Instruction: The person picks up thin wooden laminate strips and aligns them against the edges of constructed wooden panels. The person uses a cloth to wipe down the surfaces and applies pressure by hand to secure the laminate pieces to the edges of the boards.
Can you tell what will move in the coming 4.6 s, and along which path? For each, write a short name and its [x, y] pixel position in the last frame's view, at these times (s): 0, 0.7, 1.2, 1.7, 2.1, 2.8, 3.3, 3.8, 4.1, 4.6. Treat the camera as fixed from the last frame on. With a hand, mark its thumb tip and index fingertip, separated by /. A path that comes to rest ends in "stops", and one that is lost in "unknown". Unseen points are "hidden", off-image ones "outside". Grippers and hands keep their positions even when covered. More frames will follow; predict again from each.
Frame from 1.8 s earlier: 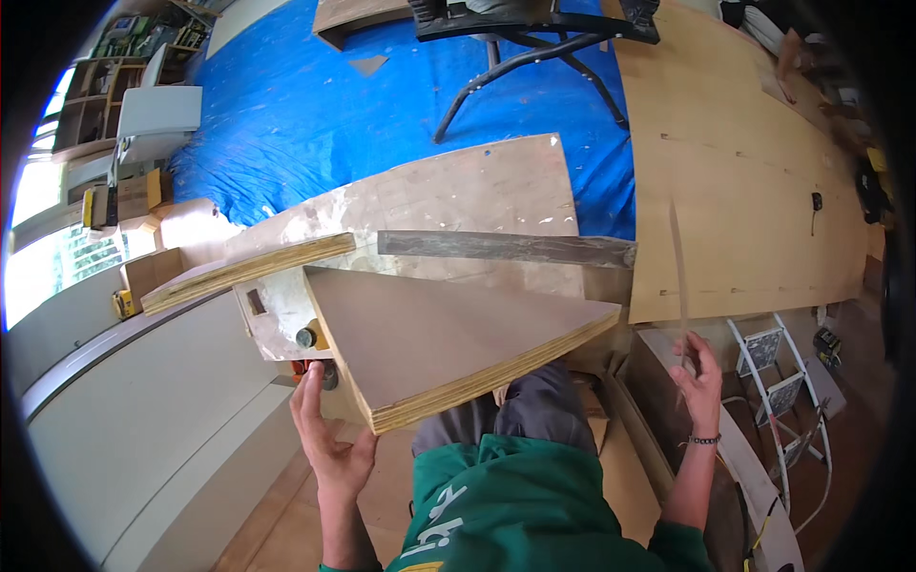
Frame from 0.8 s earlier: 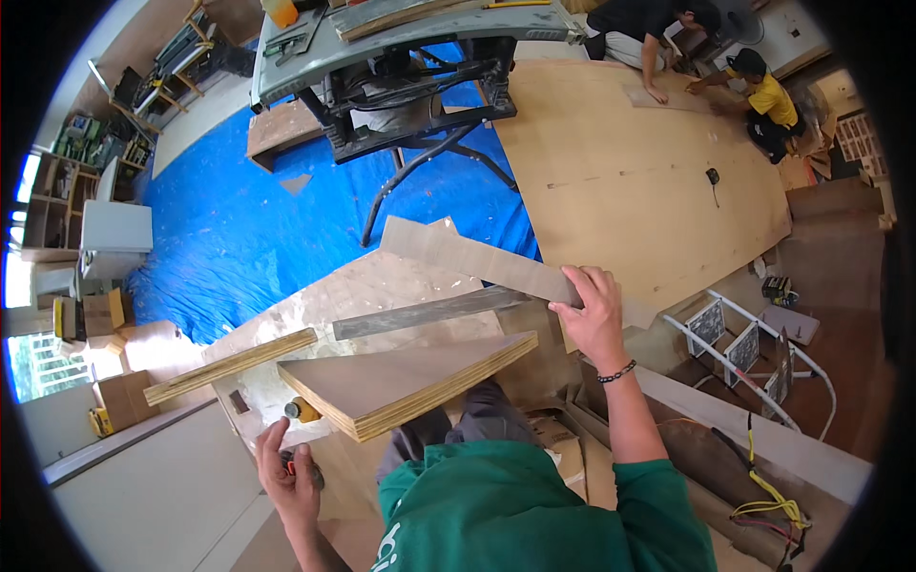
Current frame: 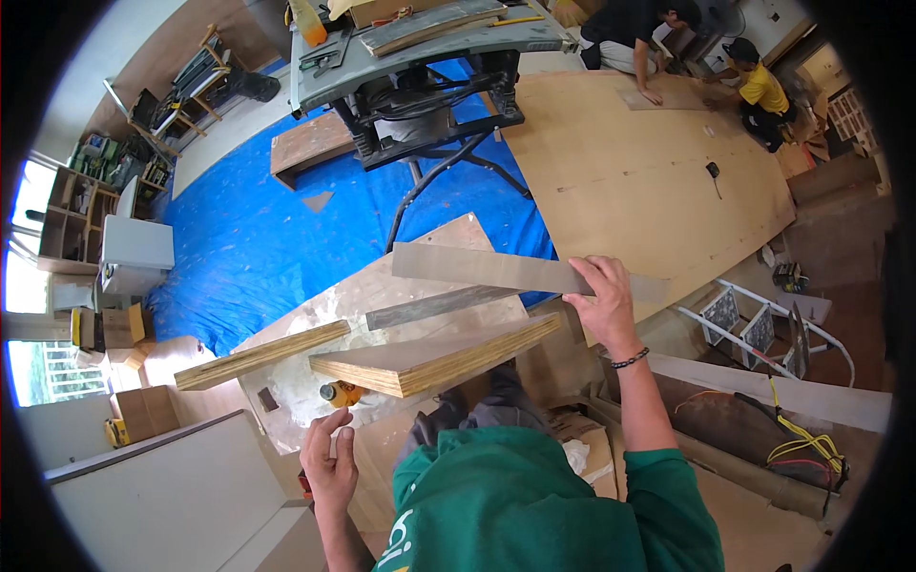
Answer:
thin wooden laminate strip: [518, 272] [508, 272] [413, 233] [397, 262] [414, 272] [411, 262] [428, 251] stops
thin wooden laminate strip: [441, 303] [441, 303] [441, 303] [441, 303] [441, 303] [441, 303] [455, 312] [450, 285] [440, 271] [450, 312]
left hand: [346, 430]/[343, 413] [392, 441]/[382, 446] [310, 458]/[310, 452] [283, 444]/[283, 444] [311, 451]/[311, 449] [348, 464]/[350, 462] [334, 451]/[332, 445] [345, 448]/[340, 439] [355, 453]/[349, 445] [368, 461]/[363, 452]
right hand: [569, 300]/[573, 261] [597, 296]/[598, 260] [570, 267]/[565, 220] [539, 295]/[536, 249] [487, 281]/[481, 266] [449, 241]/[449, 233] [539, 302]/[531, 270] [527, 263]/[529, 286] [522, 257]/[519, 279] [528, 293]/[515, 265]

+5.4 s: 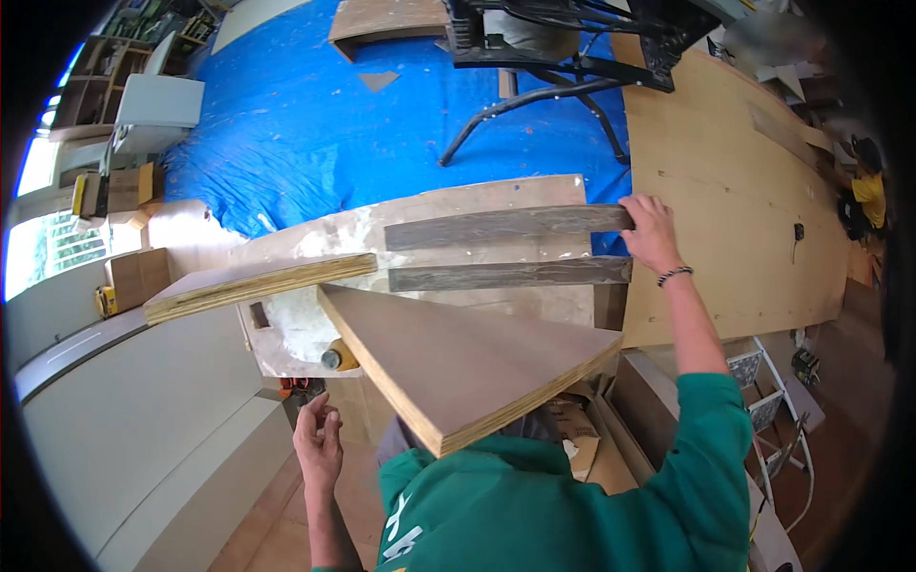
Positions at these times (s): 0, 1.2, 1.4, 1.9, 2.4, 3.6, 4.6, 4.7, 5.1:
thin wooden laminate strip: [508, 223] outside [466, 507] [605, 400] [621, 409] [575, 436] [530, 425] [533, 423] [540, 431]
left hand: [331, 412]/[324, 397] [242, 274]/[247, 232] [228, 279]/[230, 242] [247, 283]/[257, 238] [282, 390]/[290, 385] [445, 461]/[431, 456] [469, 438]/[447, 431] [469, 439]/[448, 434] [457, 464]/[451, 456]
right hand: [626, 233]/[624, 203] [686, 479]/[721, 433] [687, 493]/[720, 446] [691, 471]/[705, 430] [726, 383]/[724, 366] [656, 363]/[685, 332] [643, 356]/[663, 327] [643, 355]/[664, 326] [633, 367]/[650, 337]

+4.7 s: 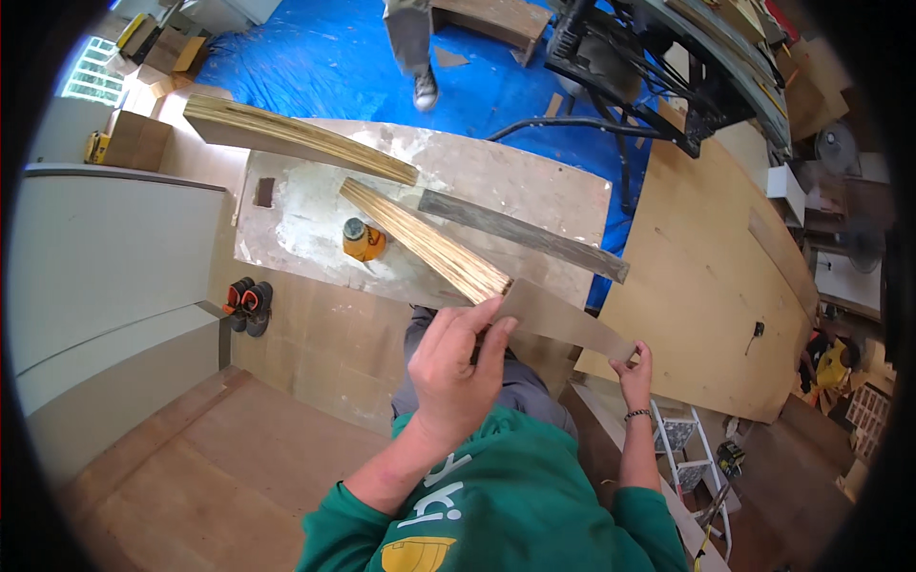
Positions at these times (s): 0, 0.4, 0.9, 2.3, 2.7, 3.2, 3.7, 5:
thin wooden laminate strip: [567, 320] [551, 331] [548, 332] [554, 320] [555, 321] [566, 315] [583, 318] [581, 325]
left hand: [503, 322]/[494, 300] [494, 337]/[491, 324] [509, 344]/[503, 313] [503, 343]/[530, 273] [499, 338]/[530, 274] [499, 333]/[522, 278] [505, 324]/[523, 276] [500, 324]/[521, 278]
right hand: [611, 363]/[634, 342] [603, 365]/[627, 340] [562, 371]/[582, 328] [563, 355]/[581, 311] [562, 356]/[581, 312] [565, 356]/[585, 311] [572, 356]/[599, 313] [573, 363]/[595, 316]

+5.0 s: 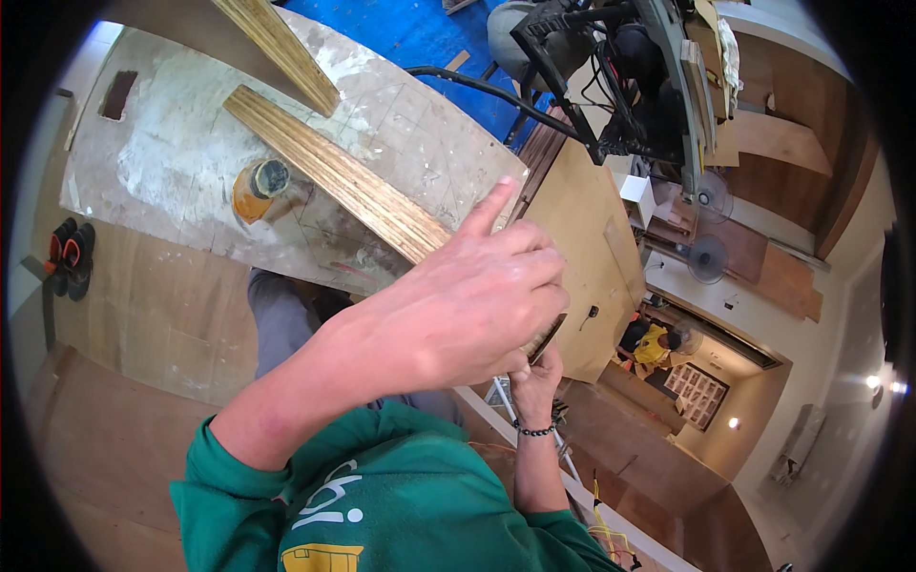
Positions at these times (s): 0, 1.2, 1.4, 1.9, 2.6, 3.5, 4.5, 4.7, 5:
thin wooden laminate strip: [547, 339] [511, 335] [506, 323] [500, 318] [453, 292] [450, 288] [419, 262] [408, 256] [409, 253]
left hand: [510, 354]/[549, 308] [504, 348]/[544, 320] [473, 341]/[520, 312] [469, 331]/[504, 314] [462, 331]/[499, 316] [455, 333]/[494, 318] [467, 327]/[503, 301] [455, 318]/[484, 291] [457, 306]/[471, 286]
right hand: [494, 358]/[523, 315] [466, 338]/[504, 304] [463, 326]/[499, 299] [469, 327]/[514, 291] [461, 292]/[456, 286] stops

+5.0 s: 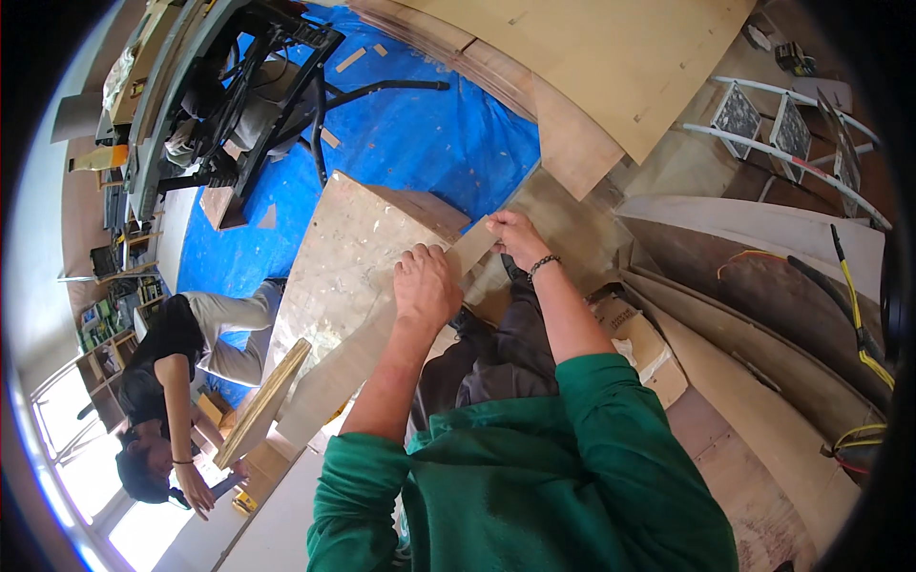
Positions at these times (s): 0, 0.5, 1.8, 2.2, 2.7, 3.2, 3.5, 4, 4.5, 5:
left hand: [447, 286]/[432, 264] [449, 289]/[436, 267] [442, 283]/[429, 257] [442, 286]/[423, 260] [429, 293]/[417, 262] stops
right hand: [484, 223]/[483, 222] [484, 223]/[484, 222] [503, 210]/[505, 214] [511, 205]/[515, 207] [493, 206]/[494, 206] [485, 213]/[486, 213] [483, 214]/[484, 215] [480, 217]/[480, 218] stops

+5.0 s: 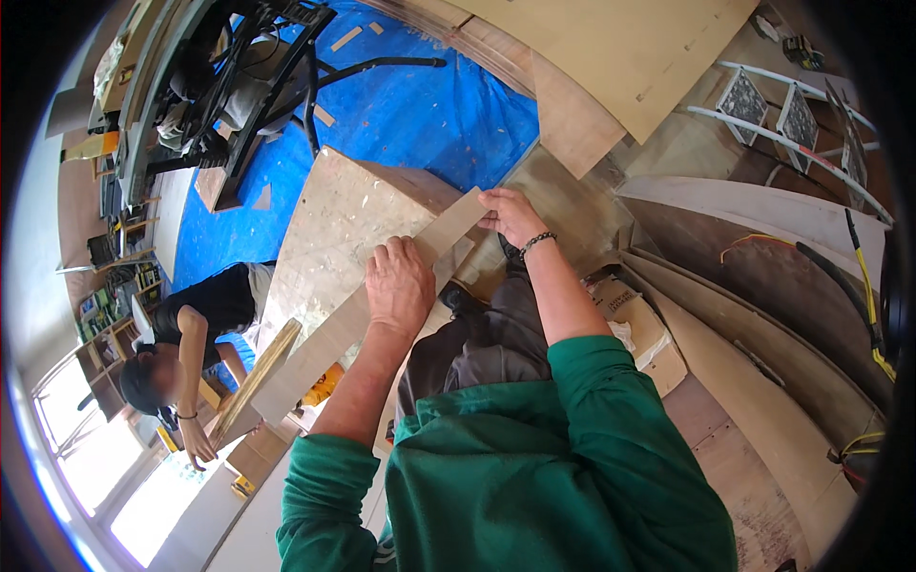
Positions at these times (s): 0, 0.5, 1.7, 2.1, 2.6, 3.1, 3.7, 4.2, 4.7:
thin wooden laminate strip: [358, 315] [358, 313] [330, 333] [334, 331] [346, 330] [320, 339] [315, 340] [305, 354] [319, 337]
left hand: [416, 266]/[407, 246] [414, 278]/[397, 240] [380, 309]/[364, 274] [301, 398]/[271, 367] [308, 400]/[279, 374] [298, 398]/[255, 375] [307, 388]/[256, 372] [309, 379]/[279, 366] [315, 373]/[285, 357]
right hand: [480, 193]/[475, 196] [486, 190]/[487, 188] [414, 277]/[408, 273] [416, 279]/[386, 262] [417, 280]/[385, 262] [402, 292]/[365, 269] [376, 315]/[329, 292] [346, 377]/[296, 359] [355, 375]/[313, 329]

